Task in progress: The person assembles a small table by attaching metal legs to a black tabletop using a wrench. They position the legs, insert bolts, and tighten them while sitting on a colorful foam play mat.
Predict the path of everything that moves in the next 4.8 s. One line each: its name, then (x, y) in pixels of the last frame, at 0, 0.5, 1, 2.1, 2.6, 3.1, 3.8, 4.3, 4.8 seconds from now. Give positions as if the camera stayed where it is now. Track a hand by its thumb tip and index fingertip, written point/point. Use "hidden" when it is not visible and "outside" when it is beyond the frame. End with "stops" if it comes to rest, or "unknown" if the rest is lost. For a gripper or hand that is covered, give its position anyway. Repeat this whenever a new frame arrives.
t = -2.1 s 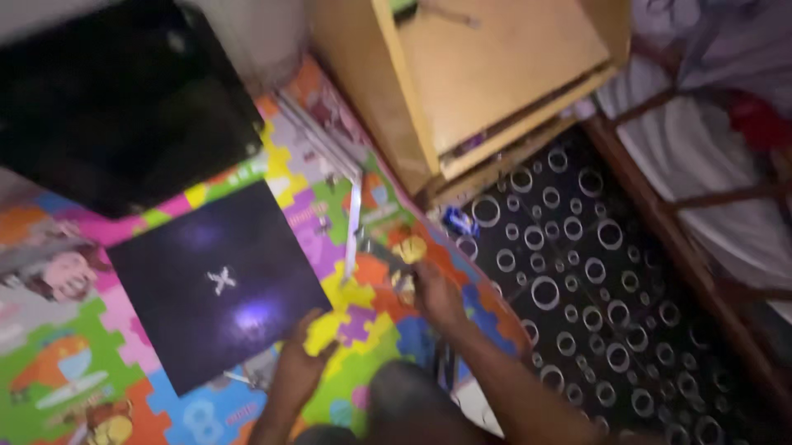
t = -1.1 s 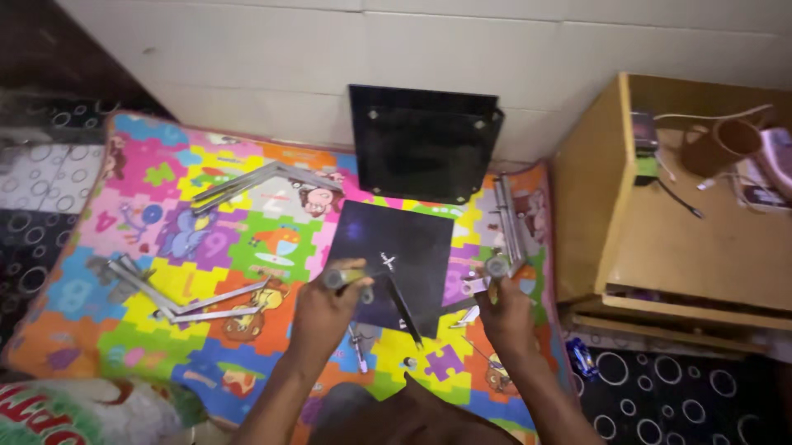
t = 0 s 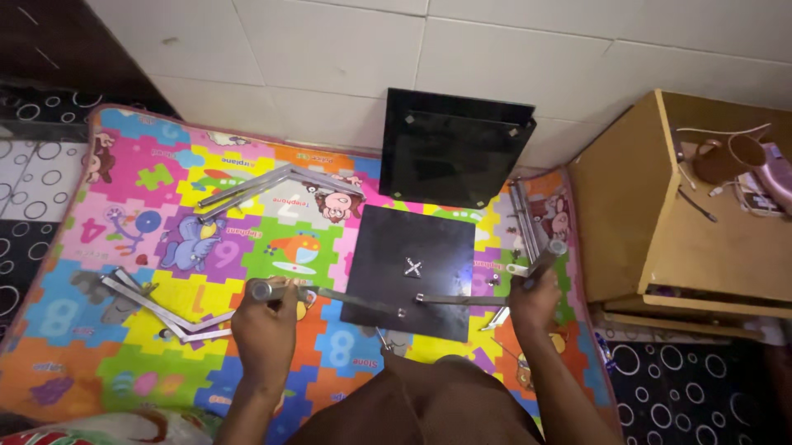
bent chrome table leg: (303, 290) (376, 309) (426, 313) hidden hidden (448, 299) (447, 308) (453, 310) (442, 287)
bent chrome table leg: (512, 300) (525, 271) (520, 243) (532, 219) (530, 211) (530, 198) stops
left hand: (294, 285)/(280, 285) (365, 301)/(351, 313) (411, 312)/(400, 320) unknown
right hand: (520, 274)/(533, 267) (528, 247)/(537, 242) (525, 222)/(532, 218) (560, 197)/(567, 199) (555, 195)/(562, 196) (486, 275)/(481, 276) (435, 297)/(439, 307) (454, 305)/(449, 318) (461, 309)/(454, 317)

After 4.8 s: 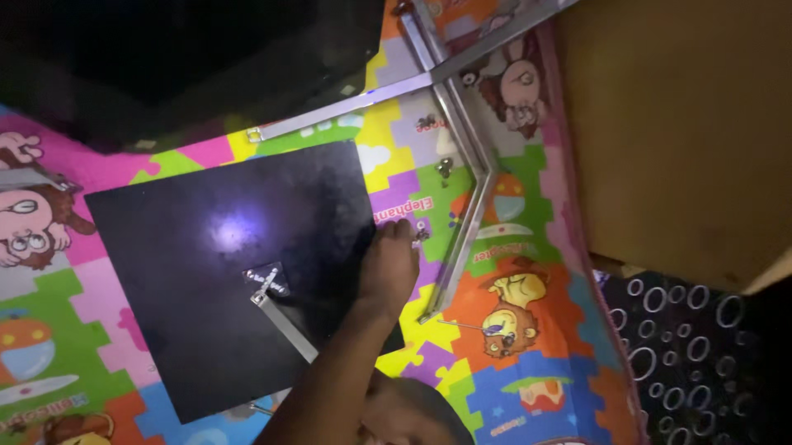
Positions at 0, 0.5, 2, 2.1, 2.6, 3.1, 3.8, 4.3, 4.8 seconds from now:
bent chrome table leg: (307, 352) (326, 352) (402, 338) (404, 339) (394, 346) (394, 347) (393, 361) (391, 361) (394, 370)
left hand: (417, 250)/(410, 235) (400, 233)/(399, 230) (213, 348)/(205, 343) (216, 348)/(211, 342) (228, 344)/(222, 336) (227, 345)/(221, 335) (220, 347)/(212, 336) (227, 335)/(223, 328) (224, 329)/(217, 327)
right hand: (353, 397)/(348, 398) (367, 417)/(356, 392) (339, 355)/(340, 326) (340, 357)/(339, 325) (322, 364)/(331, 332) (317, 366)/(331, 323) (314, 371)/(325, 341) (310, 372)/(321, 349) (314, 376)/(324, 349)

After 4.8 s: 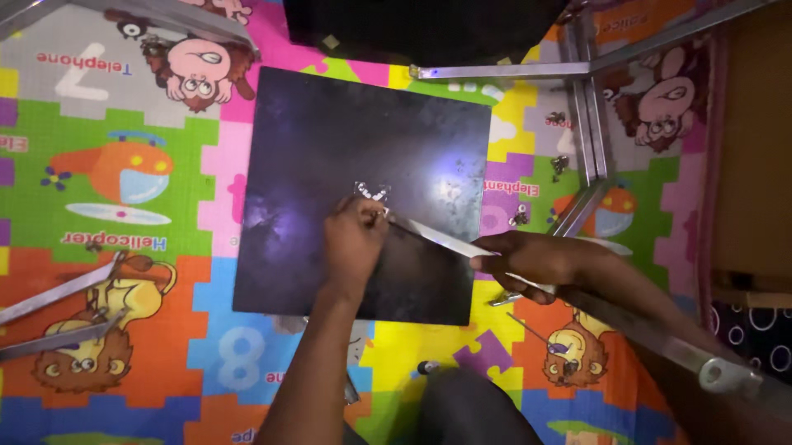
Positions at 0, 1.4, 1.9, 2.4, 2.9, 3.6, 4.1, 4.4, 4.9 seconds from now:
bent chrome table leg: (542, 284) (528, 307) (517, 325) (510, 326) (504, 326) (511, 314) (408, 350) (330, 403) outside
left hand: (385, 210)/(380, 205) (532, 201)/(541, 199) (541, 189)/(548, 192) (540, 211)/(543, 197) (542, 217)/(539, 200) (413, 283)/(396, 255) outside outside outside
right hand: (470, 262)/(465, 256) (501, 284)/(478, 280) (501, 293)/(475, 276) (497, 301)/(470, 286) (496, 294)/(464, 268) (477, 259)/(463, 273) (383, 277)/(371, 302) (317, 319)/(304, 339) (412, 339)/(392, 340)

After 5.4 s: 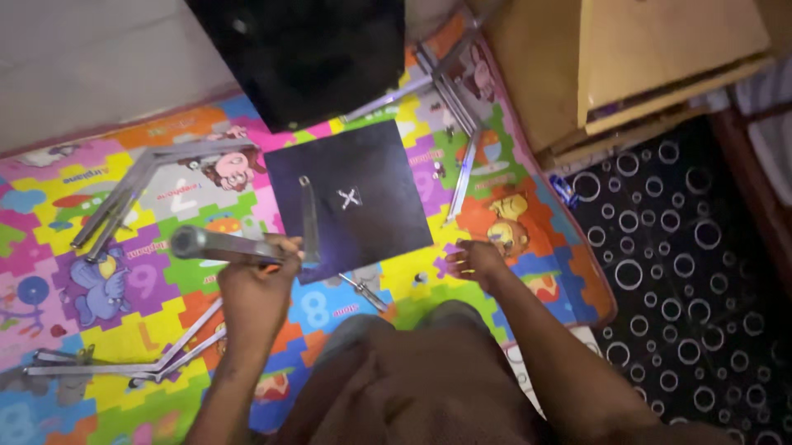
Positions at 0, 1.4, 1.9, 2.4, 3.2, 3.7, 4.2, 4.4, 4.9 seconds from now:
bent chrome table leg: (307, 262) (344, 251) (341, 259) (323, 268) (258, 289) (262, 277) (266, 275) (265, 277) (271, 283)
small thin screwdriver: (486, 236) (505, 237) (498, 224) (407, 217) (342, 226) (340, 220) hidden hidden hidden
left hand: (297, 252)/(291, 248) (307, 254)/(300, 259) (311, 270)/(304, 274) (312, 291)/(312, 278) (266, 310)/(272, 292) (272, 301)/(275, 277) (288, 298)/(289, 284) (296, 312)/(290, 288) (296, 313)/(293, 298)
right hand: (459, 240)/(452, 250) (517, 247)/(521, 246) (504, 219)/(507, 214) (407, 215)/(411, 208) (342, 226)/(343, 227) (339, 220)/(338, 217) (327, 207)/(324, 207) (327, 209)/(324, 207) (321, 210)/(317, 206)

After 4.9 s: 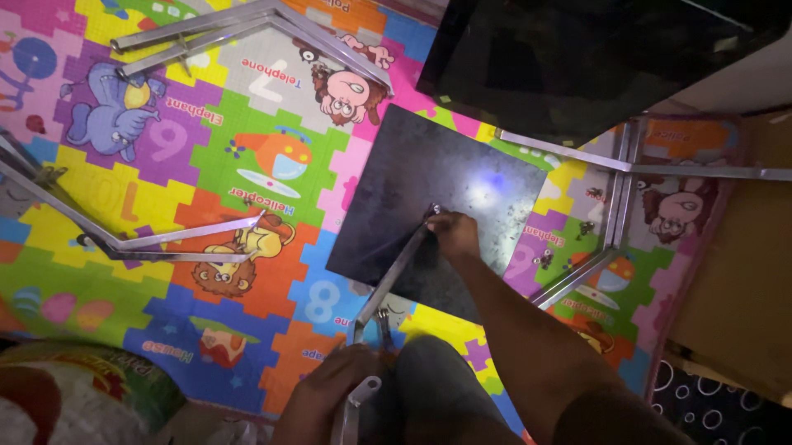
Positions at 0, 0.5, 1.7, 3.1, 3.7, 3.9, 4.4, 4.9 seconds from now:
bent chrome table leg: (358, 326) (358, 321) (344, 311) (345, 305) (348, 291) (347, 289) (337, 295) (339, 297)
left hand: (369, 395)/(373, 366) (363, 392)/(373, 364) (345, 375)/(353, 349) (338, 364)/(355, 336) (354, 359)/(363, 329) (343, 359)/(356, 330) (329, 348)/(334, 337) (335, 347)/(344, 329)

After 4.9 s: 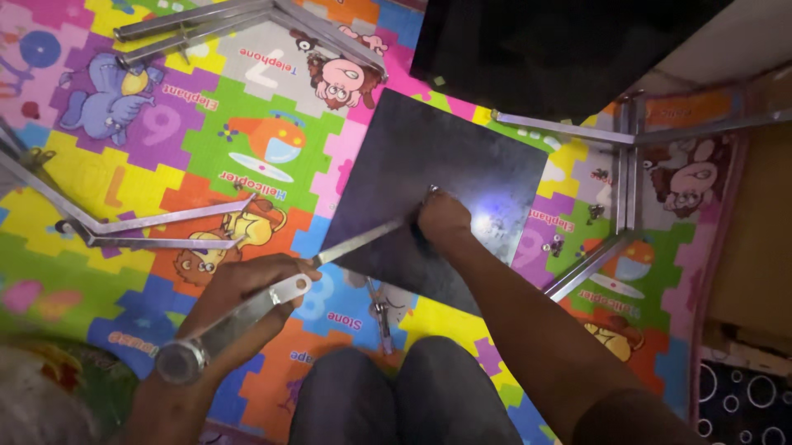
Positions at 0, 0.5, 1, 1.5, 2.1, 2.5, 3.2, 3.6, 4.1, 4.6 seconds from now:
bent chrome table leg: (314, 263) (307, 262) (307, 252) (311, 234) (310, 236) (310, 232) (312, 217) stops
small thin screwdriver: hidden hidden hidden hidden hidden hidden (567, 344) (578, 361) (579, 366) (591, 365)
left hand: (301, 294)/(313, 276) (293, 286)/(308, 274) (289, 263)/(300, 256) (290, 247)/(289, 228) (300, 250)/(297, 225) (305, 245)/(300, 223) (323, 258)/(304, 240) (387, 296)/(357, 255) (572, 385)/(575, 355) (612, 408)/(616, 401)
right hand: (427, 202)/(432, 205) (424, 213)/(426, 213) (425, 210)/(430, 208) (429, 207)/(432, 206) (427, 215)/(430, 212) (422, 201)/(428, 201) (569, 346)/(577, 345) (578, 394)/(601, 385) (576, 400)/(598, 398) (594, 399)/(609, 406)

